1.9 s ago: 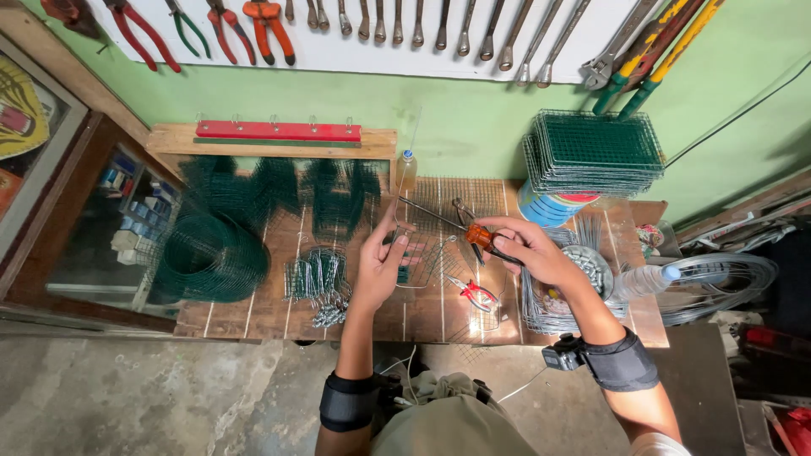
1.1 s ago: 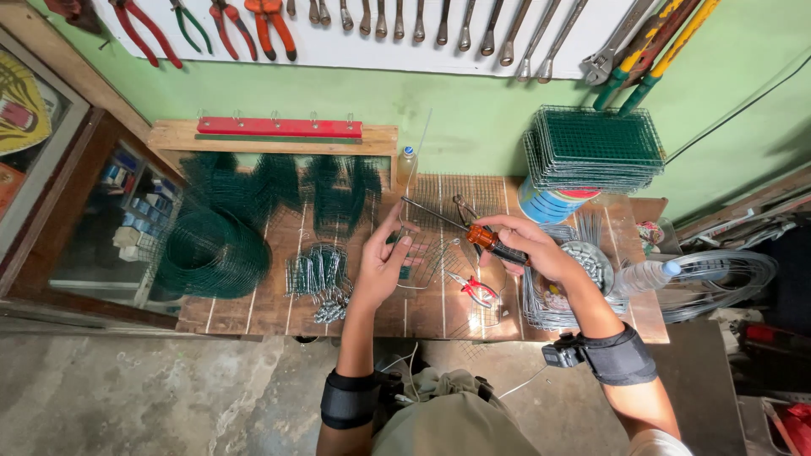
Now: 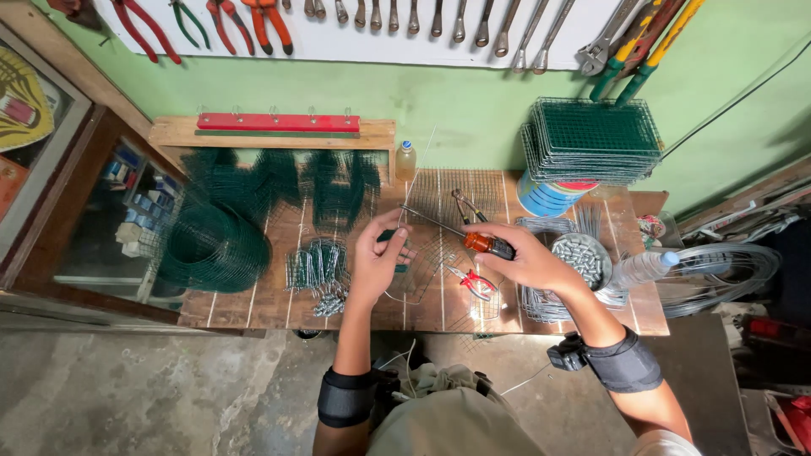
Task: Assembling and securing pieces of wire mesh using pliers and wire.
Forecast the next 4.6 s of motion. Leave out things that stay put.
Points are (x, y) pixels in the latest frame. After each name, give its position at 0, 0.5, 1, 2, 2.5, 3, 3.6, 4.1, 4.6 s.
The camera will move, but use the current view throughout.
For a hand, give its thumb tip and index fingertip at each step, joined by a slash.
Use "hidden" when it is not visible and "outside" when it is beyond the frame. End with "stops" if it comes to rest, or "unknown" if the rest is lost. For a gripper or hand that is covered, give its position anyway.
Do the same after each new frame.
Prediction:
orange and black screwdriver: (464, 236) (452, 231) (449, 236) (455, 231) (453, 233) (453, 236) (453, 231) (445, 239) (432, 219)
wire frame with mesh panel: (416, 271) (411, 265) (410, 260) (406, 260) (407, 259) (404, 266) (395, 277) (380, 276) (360, 287)
left hand: (405, 234)/(401, 212) (393, 222)/(394, 211) (389, 223)/(391, 213) (381, 220)/(383, 211) (385, 219)/(387, 211) (387, 223)/(390, 216) (385, 226)/(388, 219) (375, 222)/(379, 216) (377, 243)/(388, 238)
right hand: (478, 256)/(463, 229) (471, 253)/(455, 225) (464, 253)/(447, 226) (471, 242)/(452, 224) (470, 241)/(449, 225) (464, 250)/(442, 227) (481, 254)/(441, 228) (470, 271)/(441, 226) (424, 247)/(427, 234)

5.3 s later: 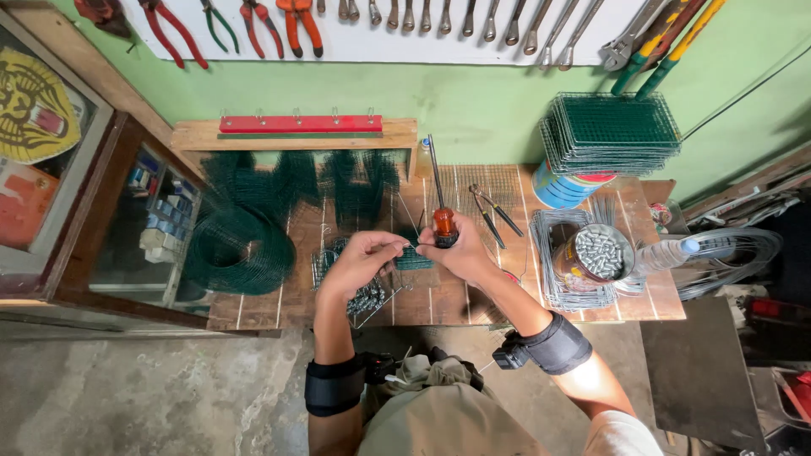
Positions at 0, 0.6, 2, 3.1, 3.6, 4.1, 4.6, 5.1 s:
orange and black screwdriver: (441, 206) (431, 202) (393, 242) (379, 250) (372, 259) (379, 246) stops
wire frame with mesh panel: (379, 286) (353, 266) (297, 250) (289, 266) (288, 266) (308, 272) stops
left hand: (400, 246)/(409, 245) (331, 222)/(342, 216) (347, 220)/(344, 210) (336, 221)/(335, 214) (336, 218)/(332, 212) (338, 217)/(337, 211) stops
right hand: (417, 253)/(427, 232) (405, 242)/(415, 219) (401, 269)/(398, 230) (382, 281)/(376, 241) (379, 284)/(369, 252) (382, 281)/(379, 244) (387, 262)/(374, 227) (386, 260)/(376, 235)

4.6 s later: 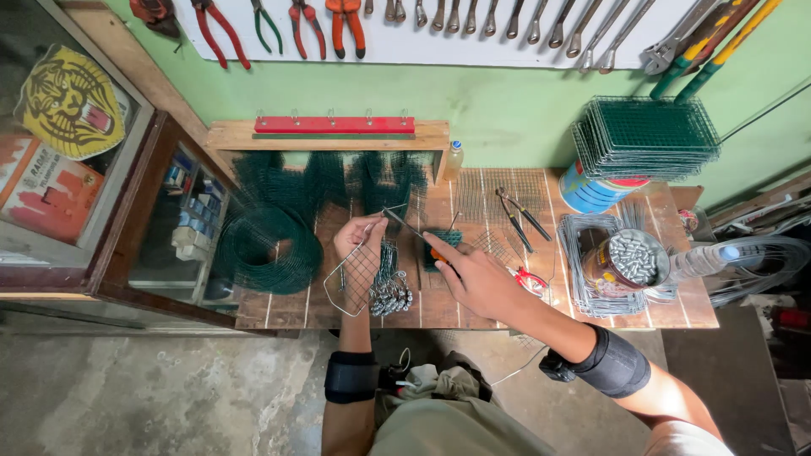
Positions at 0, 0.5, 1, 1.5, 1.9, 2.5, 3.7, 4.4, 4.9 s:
orange and black screwdriver: (430, 244) (427, 251) (422, 251) (421, 257) (429, 263) (440, 265) (500, 209) (696, 145) (779, 143)
wire frame with mesh panel: (352, 275) (347, 275) (346, 271) (347, 273) (348, 273) (350, 277) (354, 242) (470, 219) (517, 208)
left hand: (384, 222)/(381, 217) (382, 221)/(380, 219) (375, 216)/(371, 212) (380, 221)/(377, 214) (380, 219)/(376, 213) (389, 225)/(386, 214) (397, 202)/(383, 184) (527, 198)/(515, 187) (561, 202)/(555, 199)
right hand: (439, 264)/(426, 229) (436, 262)/(423, 238) (439, 273)/(426, 241) (447, 266)/(424, 242) (445, 272)/(427, 244) (446, 280)/(430, 246) (522, 230)/(505, 193) (548, 211)/(559, 198) (581, 206)/(590, 189)

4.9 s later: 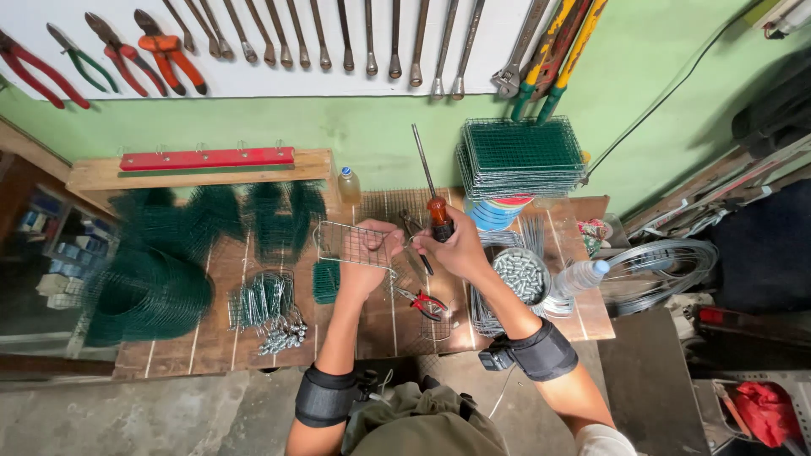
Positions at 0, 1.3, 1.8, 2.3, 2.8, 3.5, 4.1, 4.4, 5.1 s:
orange and black screwdriver: (433, 196) (436, 277) (453, 276) stops
wire frame with mesh panel: (355, 244) (352, 266) (349, 267) (353, 267) (356, 270) (367, 268) (365, 272) stops
left hand: (399, 235)/(395, 232) (398, 245)/(378, 241) (394, 246)/(378, 237) (398, 245)/(382, 235) (401, 247)/(386, 238) (417, 248)/(402, 238) (417, 251)/(402, 240) (415, 254)/(400, 242) (409, 256)/(393, 245)
right hand: (417, 238)/(425, 220) (439, 302)/(438, 288) (451, 279)/(450, 264) (507, 263)/(501, 252) (506, 254)/(511, 250) (521, 233)/(521, 214) (510, 263)/(509, 257) (502, 273)/(510, 270) (508, 253)/(513, 252)

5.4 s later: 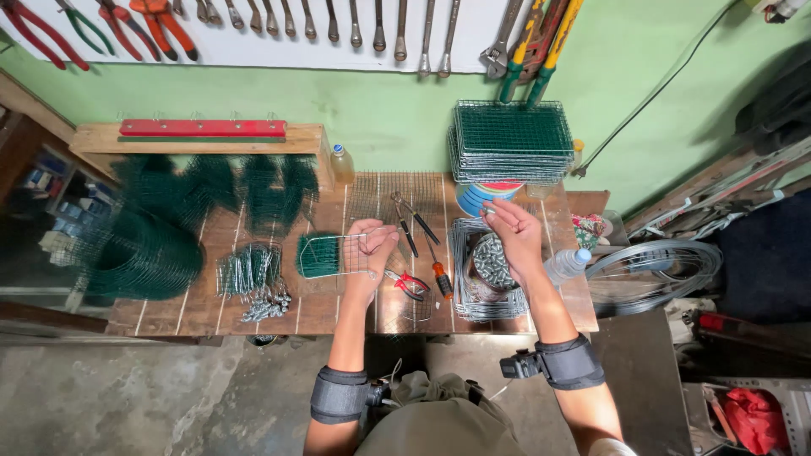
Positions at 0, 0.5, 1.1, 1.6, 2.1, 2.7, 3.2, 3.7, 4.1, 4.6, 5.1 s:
orange and black screwdriver: (436, 262) (436, 262) (436, 262) (436, 262) (436, 262) hidden hidden (451, 275) (450, 250) (347, 237) (335, 242)
wire frame with mesh panel: (338, 255) (337, 256) (342, 259) (335, 262) (378, 274) (338, 250) (286, 269) (245, 275) (229, 279) (243, 295) (238, 301)
small metal spring: (487, 212) (476, 219) (437, 207) (417, 209) (387, 218) (304, 196) (258, 182) (232, 188) (220, 192) (226, 199) (225, 204)
left hand: (395, 238)/(381, 225) (398, 240)/(384, 226) (405, 244)/(392, 230) (395, 241)/(381, 228) (374, 242)/(370, 226) (300, 198)/(312, 199) (252, 191)/(254, 183) (236, 199)/(229, 188) (217, 201)/(215, 191) (215, 208)/(224, 195) (216, 216)/(223, 202)
right hand: (490, 219)/(493, 198) (478, 224)/(490, 201) (446, 208)/(441, 200) (427, 209)/(419, 193) (401, 204)/(398, 200) (309, 193)/(306, 187) (398, 259)/(413, 233) (434, 291)/(437, 273) (428, 253)/(438, 236) (316, 242)/(308, 225) (301, 245)/(296, 231)

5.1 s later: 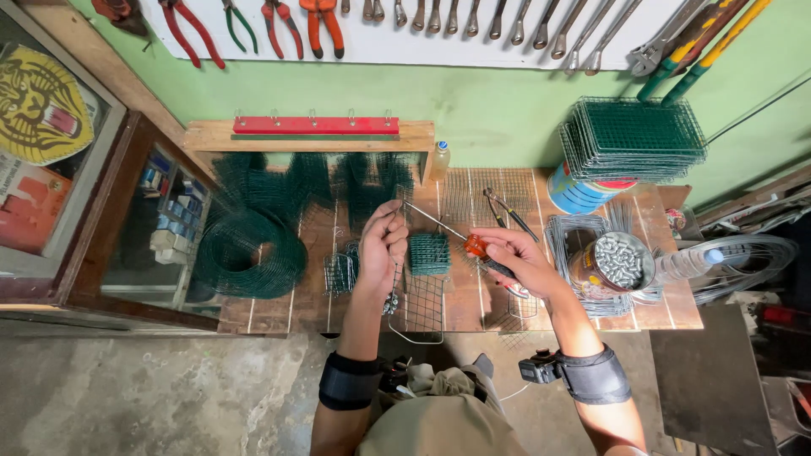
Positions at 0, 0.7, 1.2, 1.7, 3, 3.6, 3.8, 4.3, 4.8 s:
orange and black screwdriver: (466, 241) (462, 245) (464, 246) (461, 249) (470, 253) (464, 253) (458, 254) (463, 261) (472, 267)
wire frame with mesh panel: (418, 304) (409, 311) (408, 317) (407, 315) (417, 323) (429, 316) (429, 312) (431, 324) (443, 329)
small metal spring: (400, 205) (396, 213) (399, 214) (395, 216) (405, 222) (405, 224) (400, 222) (403, 227) (414, 229)
left hand: (392, 217)/(399, 204) (390, 222)/(394, 214) (391, 226)/(396, 217) (391, 227)/(395, 218) (402, 228)/(409, 227) (403, 228)/(408, 228) (400, 226)/(404, 227) (401, 236)/(408, 234) (412, 238)/(419, 237)
right hand: (489, 249)/(472, 234) (487, 253)/(465, 239) (488, 253)/(463, 240) (487, 255)/(460, 243) (487, 260)/(459, 242) (471, 270)/(455, 242) (466, 275)/(453, 241) (475, 281)/(452, 251) (479, 281)/(453, 254)

